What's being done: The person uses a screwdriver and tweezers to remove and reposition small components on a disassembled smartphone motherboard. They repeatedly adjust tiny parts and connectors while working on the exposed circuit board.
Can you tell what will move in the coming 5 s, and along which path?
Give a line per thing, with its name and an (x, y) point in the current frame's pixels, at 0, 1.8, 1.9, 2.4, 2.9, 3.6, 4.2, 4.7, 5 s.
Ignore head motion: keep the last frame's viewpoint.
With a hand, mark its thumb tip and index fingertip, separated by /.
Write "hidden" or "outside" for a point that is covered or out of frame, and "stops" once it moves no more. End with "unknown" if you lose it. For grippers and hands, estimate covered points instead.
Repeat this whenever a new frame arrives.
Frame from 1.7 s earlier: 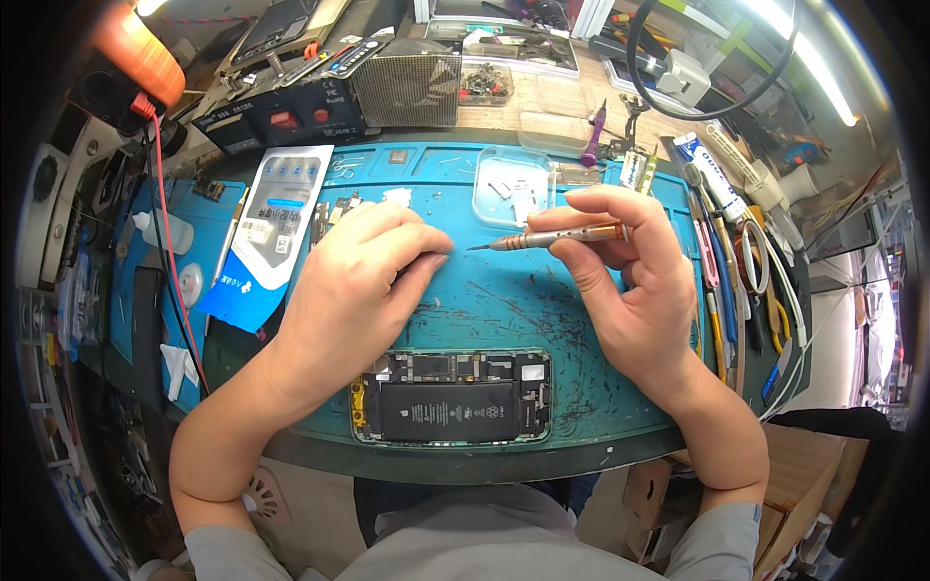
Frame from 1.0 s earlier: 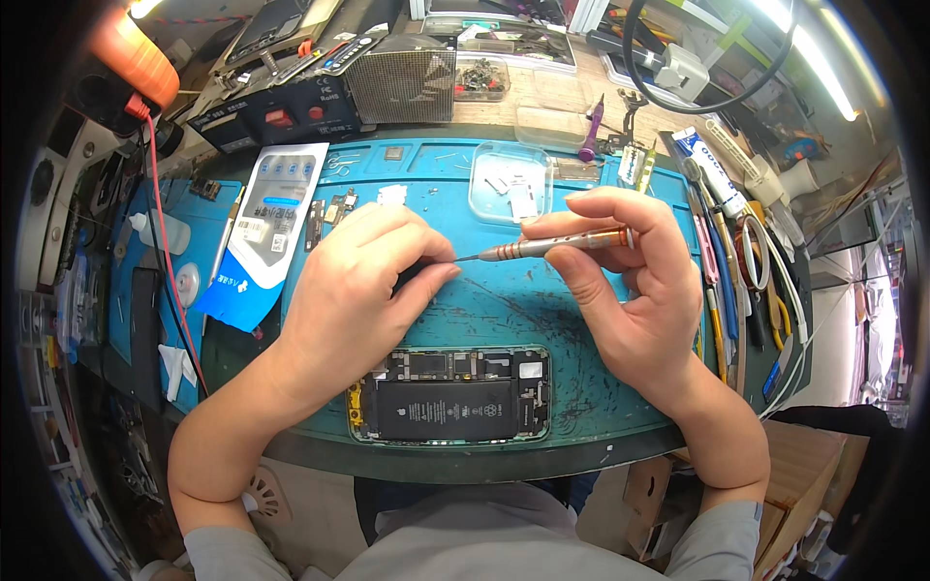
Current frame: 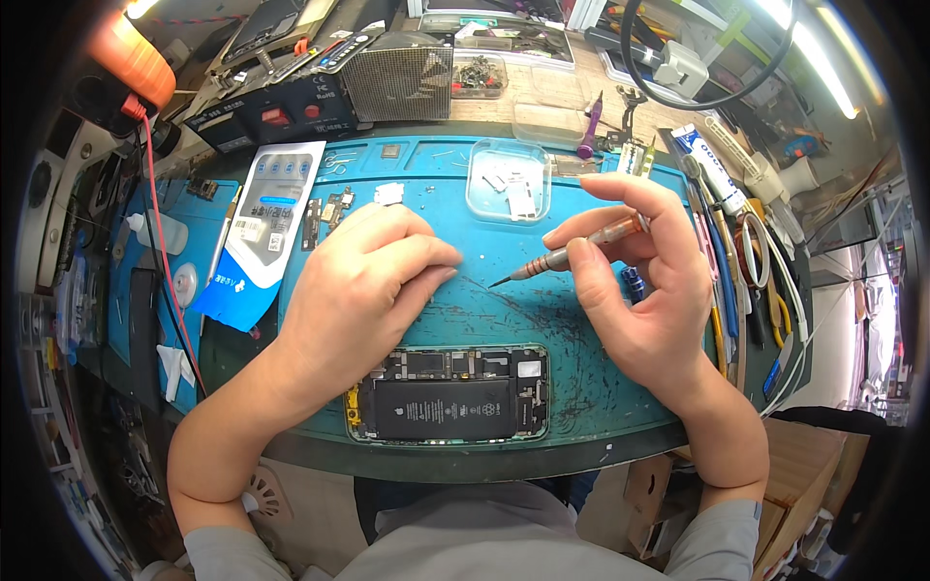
silver precision screwdriver with orange rings: (570, 254) (579, 251) (593, 235) (628, 245) (654, 298) (626, 377) (616, 392) (574, 440) (573, 439)
left hand: (439, 279)/(445, 259) (450, 293)/(454, 258) (450, 293)/(454, 254) (447, 301)/(467, 273) (480, 464)/(507, 421) (472, 451)/(507, 429) (469, 459)/(504, 434) stops
right hand: (579, 250)/(582, 174) (582, 254)/(611, 170) (612, 228)/(627, 147) (651, 227)/(669, 133) (671, 299)/(704, 169) (608, 376)/(612, 311) (600, 390)/(615, 337) (572, 447)/(556, 410) (574, 448)/(556, 410)

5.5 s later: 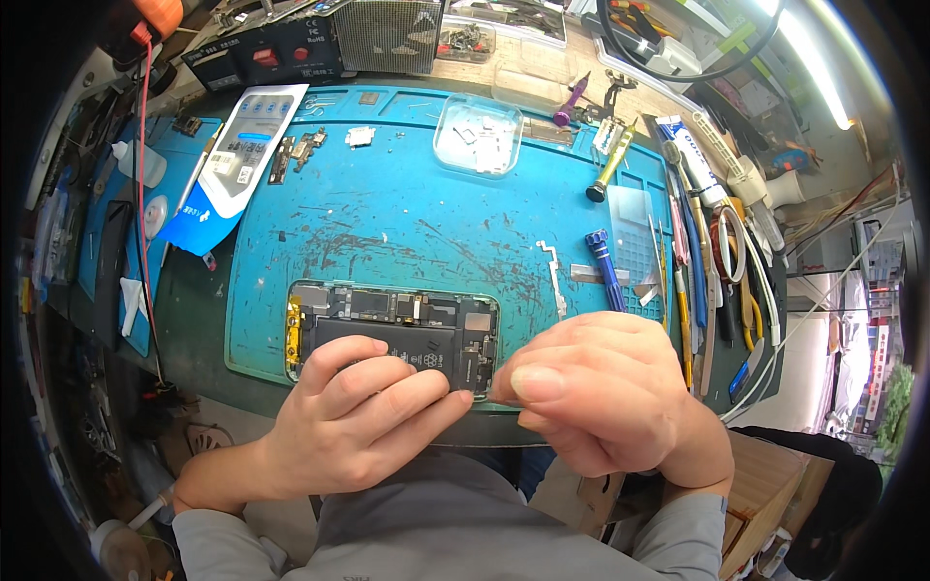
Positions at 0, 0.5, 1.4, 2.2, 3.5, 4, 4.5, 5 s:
silver precision screwdriver with orange rings: (538, 365) (559, 337) hidden (512, 353) (507, 352) (519, 350) (547, 214) (525, 193)
left hand: (418, 421)/(454, 400) (416, 420)/(457, 400) (417, 411)/(446, 386) (422, 407)/(450, 380) (426, 409)/(448, 379) (419, 408)/(450, 377) (395, 289)/(397, 255) (382, 212)/(390, 193)
right hand: (513, 406)/(493, 354) (543, 342)/(566, 250) (499, 377)/(473, 329) (501, 359)/(507, 281) (492, 373)/(469, 300) (503, 355)/(490, 283) (542, 237)/(597, 132) (520, 199)/(554, 130)

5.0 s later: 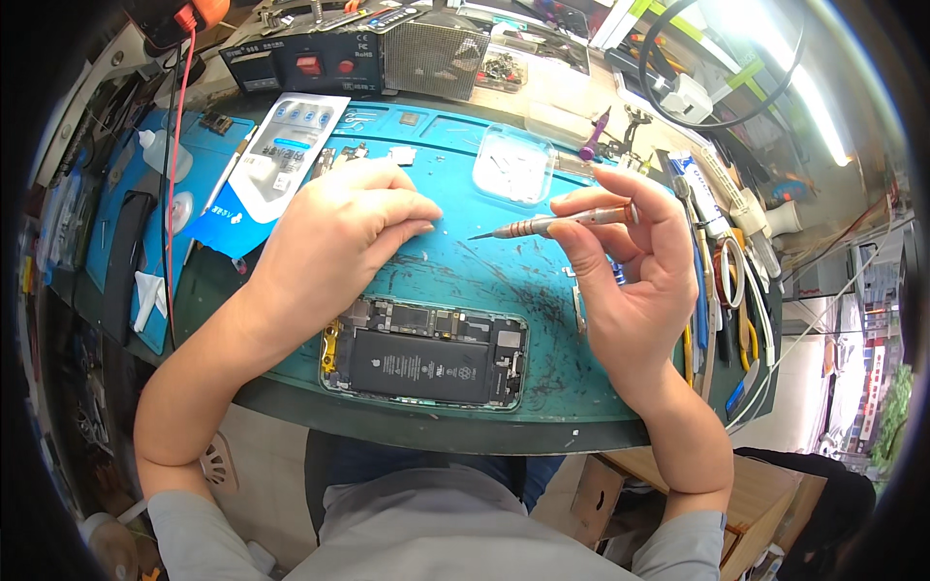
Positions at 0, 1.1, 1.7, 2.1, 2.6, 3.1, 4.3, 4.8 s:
silver precision screwdriver with orange rings: (559, 224) (560, 224) (587, 227) (618, 265) (564, 357) hidden hidden hidden
left hand: (417, 230)/(425, 212) (431, 240)/(430, 228) (450, 247)/(451, 236) (449, 291)/(483, 240) (461, 364)/(486, 362) (460, 371)/(490, 360) (437, 255)/(472, 241) (393, 391)/(429, 380)
right hand: (554, 229)/(589, 169) (564, 241)/(602, 186) (578, 243)/(624, 191) (590, 271)/(635, 193) (556, 365)/(536, 303) (524, 381)/(514, 342) (546, 368)/(521, 306) (674, 299)/(684, 285)

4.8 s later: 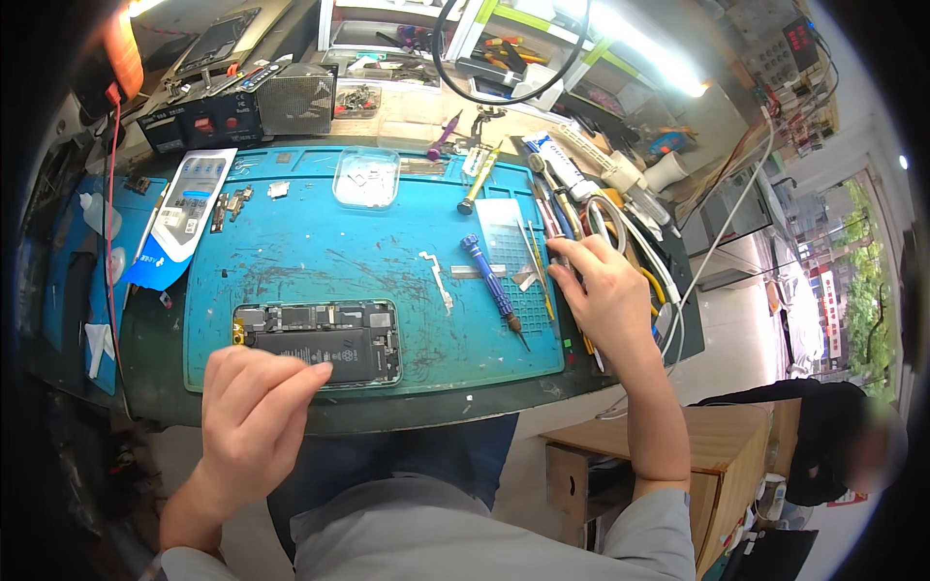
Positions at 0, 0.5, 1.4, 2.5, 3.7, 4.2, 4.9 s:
metal tweezers with yellow band: (535, 261) (593, 273) (445, 370) (435, 395) (390, 373) (384, 370) (380, 368)
left hand: (297, 387)/(318, 366) (302, 385)/(317, 364) (359, 398)/(346, 361) (352, 397)/(345, 361) (362, 407)/(357, 349) (356, 406)/(361, 343) (356, 403)/(367, 338)
right hand: (550, 263)/(557, 249) (598, 283)/(608, 250) (412, 373)/(398, 350) (410, 389)/(388, 365) (399, 416)/(395, 386) (388, 416)/(390, 384) (386, 414)/(388, 383)

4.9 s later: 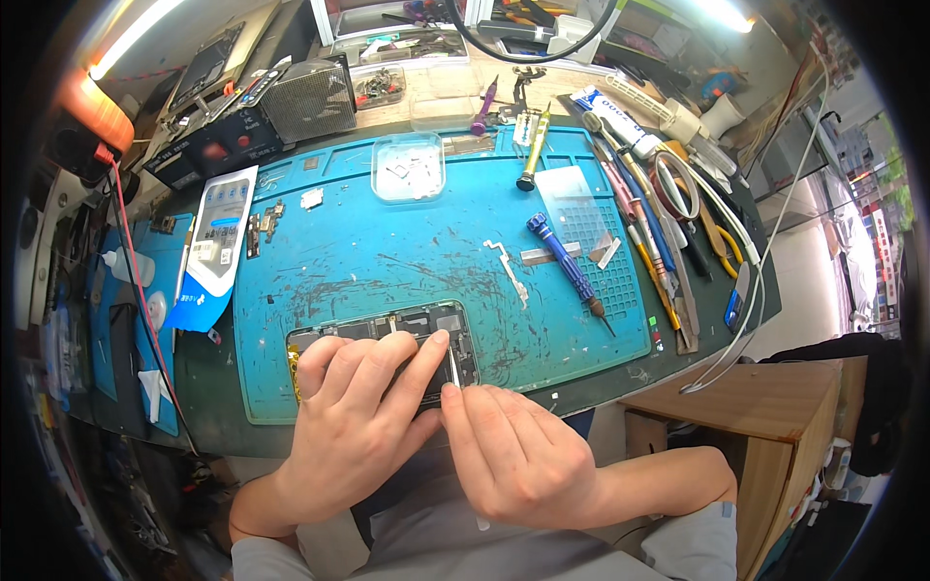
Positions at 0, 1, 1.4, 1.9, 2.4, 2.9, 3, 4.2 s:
metal tweezers with yellow band: (455, 375) (527, 448) (535, 442) (573, 403) (630, 287) hidden hidden hidden
left hand: (432, 411)/(437, 343) (435, 418)/(436, 342) (428, 412)/(438, 349) (427, 413)/(447, 350) (430, 409)/(451, 351) (305, 300)/(301, 282) (295, 291)/(289, 277) (336, 259)/(346, 221)
right hand: (466, 423)/(465, 390) (488, 426)/(495, 394) (490, 425)/(498, 393) (533, 385)/(538, 355) (641, 278)/(621, 242) (586, 256)/(589, 215) (596, 243)/(601, 206) (445, 181)/(447, 115)

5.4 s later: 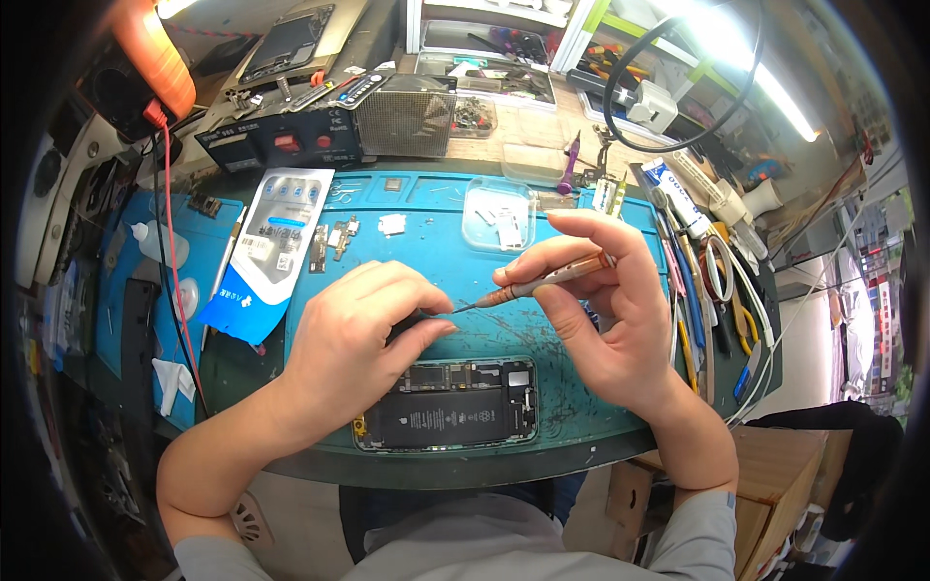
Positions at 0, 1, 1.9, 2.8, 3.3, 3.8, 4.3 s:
silver precision screwdriver with orange rings: (535, 285) (551, 261) hidden hidden hidden (585, 322) (561, 333)
thin silver metal bracket: (578, 333) (578, 333) (578, 333) (564, 344) (578, 356) (571, 370) (530, 390)
left hand: (437, 331)/(436, 311) (433, 318)/(444, 305) (403, 281)/(421, 248) (407, 267)/(419, 239) (454, 343)/(475, 315) (484, 446)/(512, 362) (487, 454)/(506, 363)
right hand: (540, 292)/(550, 211) (553, 265)/(562, 191) (684, 262)/(674, 199) (562, 309)/(577, 305) (573, 306)/(588, 299) (563, 331)/(564, 316) (530, 347)/(530, 348)

